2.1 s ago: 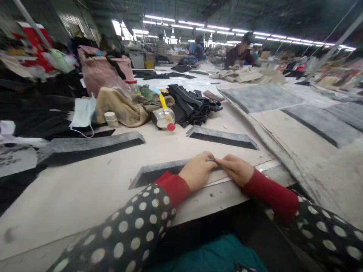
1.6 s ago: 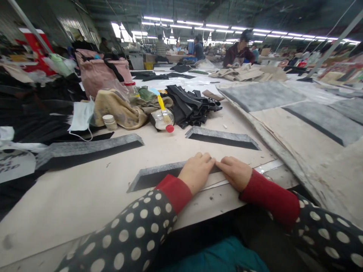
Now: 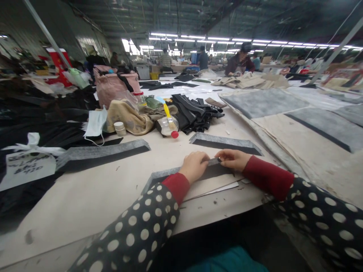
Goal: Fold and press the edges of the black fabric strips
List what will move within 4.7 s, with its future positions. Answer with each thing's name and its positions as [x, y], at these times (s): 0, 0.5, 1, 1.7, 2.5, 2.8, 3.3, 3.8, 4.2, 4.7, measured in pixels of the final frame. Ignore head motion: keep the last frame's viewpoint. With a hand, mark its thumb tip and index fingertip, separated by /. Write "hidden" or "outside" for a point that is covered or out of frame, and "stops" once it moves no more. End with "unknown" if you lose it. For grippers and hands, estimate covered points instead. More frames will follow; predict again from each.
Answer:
black fabric strip with gray edge: [190, 171] [200, 167] [201, 167] [203, 167] [198, 168] [196, 168] [192, 170] stops
left hand: [207, 163]/[209, 162] [213, 159]/[217, 159] [214, 160]/[217, 162] [200, 162]/[206, 162] [188, 164]/[196, 163] [189, 165]/[196, 166] [176, 165]/[183, 163] [175, 168]/[182, 165] [167, 167]/[174, 165] [169, 172]/[175, 170]
right hand: [221, 165]/[216, 159] [226, 159]/[219, 157] [226, 162]/[220, 163] [219, 162]/[209, 161] [209, 165]/[201, 162] [199, 167]/[201, 168] [198, 167]/[190, 163] [185, 169]/[189, 170] [187, 168]/[178, 165] [180, 170]/[180, 172]

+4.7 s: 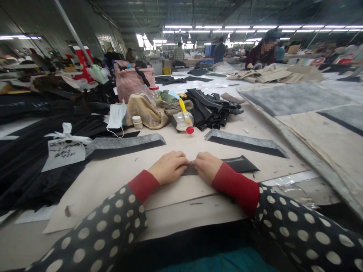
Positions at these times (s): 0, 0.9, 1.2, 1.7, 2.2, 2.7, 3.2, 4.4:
black fabric strip with gray edge: [207, 166] [214, 168] [228, 172] [214, 193] [211, 194] [213, 196] [213, 196] [214, 199]
left hand: [185, 167]/[191, 165] [184, 166]/[187, 151] [192, 160]/[194, 144] [188, 155]/[186, 140] [182, 155]/[187, 151] [180, 153]/[185, 152] [179, 155]/[186, 156] [188, 156]/[194, 154]
right hand: [196, 166]/[195, 167] [238, 168]/[241, 171] [227, 158]/[223, 157] [202, 173]/[200, 172] [191, 157]/[186, 152] [193, 153]/[188, 152] [193, 154]/[188, 155] [200, 153]/[196, 153]

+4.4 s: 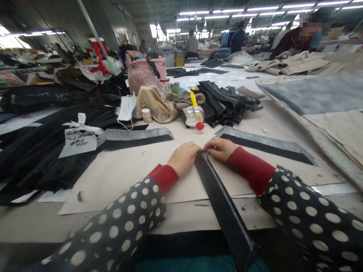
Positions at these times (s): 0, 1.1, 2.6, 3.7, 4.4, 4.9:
black fabric strip with gray edge: [221, 202] [222, 201] [232, 194] [232, 198] [214, 167] [219, 83]
left hand: [196, 153]/[202, 152] [201, 153]/[203, 150] [202, 149]/[203, 152] [204, 151]/[202, 154] [181, 131]/[182, 135] [166, 141]/[167, 139]
right hand: [209, 152]/[204, 151] [205, 157]/[208, 156] [205, 150]/[204, 156] [202, 156]/[205, 160] [211, 159]/[213, 164] unknown

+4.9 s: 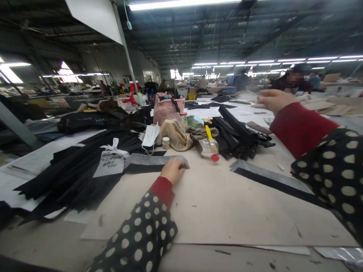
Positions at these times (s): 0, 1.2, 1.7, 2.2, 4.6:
black fabric strip with gray edge: [275, 180] [289, 185] [318, 179] [356, 172] [227, 217]
left hand: [183, 169]/[183, 167] [252, 190]/[248, 185] [249, 188]/[247, 181] [221, 184]/[226, 181] [157, 179]/[163, 169]

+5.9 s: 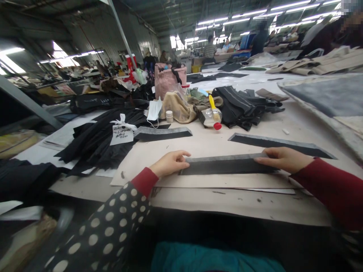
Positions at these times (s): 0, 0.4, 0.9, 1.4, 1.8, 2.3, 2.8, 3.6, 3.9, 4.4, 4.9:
black fabric strip with gray edge: [224, 166] [223, 166] [222, 165] [224, 165] [226, 162] [232, 162] [222, 160] stops
left hand: [190, 166]/[192, 158] [190, 166]/[192, 159] [191, 166]/[193, 157] [190, 166]/[193, 158] [192, 165]/[195, 166] [209, 166]/[204, 170] [263, 170]/[265, 172] [267, 171]/[270, 172] [268, 171]/[272, 172] [268, 171]/[270, 172] [265, 171]/[272, 170]
right hand: [254, 161]/[268, 165] [252, 161]/[266, 165] [253, 161]/[268, 164] [253, 161]/[263, 165] [258, 163]/[256, 156] [267, 168]/[256, 162] [276, 158]/[269, 157] [269, 163]/[277, 167] [274, 168]/[271, 168] [276, 170]/[267, 170] [282, 179]/[270, 171]

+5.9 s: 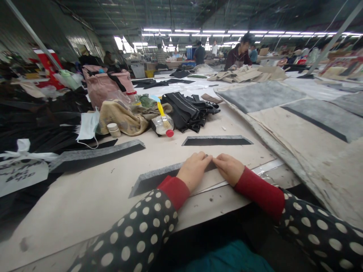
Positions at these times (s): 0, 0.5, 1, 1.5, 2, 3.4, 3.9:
black fabric strip with gray edge: [173, 171] [173, 171] [172, 171] [174, 170] [182, 166] [191, 164] [193, 165]
black fabric strip with gray edge: [173, 174] [173, 174] [172, 173] [174, 173] [182, 169] [192, 167] [193, 168]
left hand: [206, 164]/[213, 158] [206, 165]/[209, 164] [204, 165]/[209, 161] [203, 164]/[201, 155] [201, 159]/[202, 157] [193, 159]/[199, 157] [190, 161]/[196, 162]
right hand: [217, 164]/[210, 162] [217, 166]/[211, 164] [217, 166]/[212, 165] [214, 159]/[211, 162] [212, 158]/[210, 158] [206, 161]/[210, 161] [206, 162]/[199, 162]

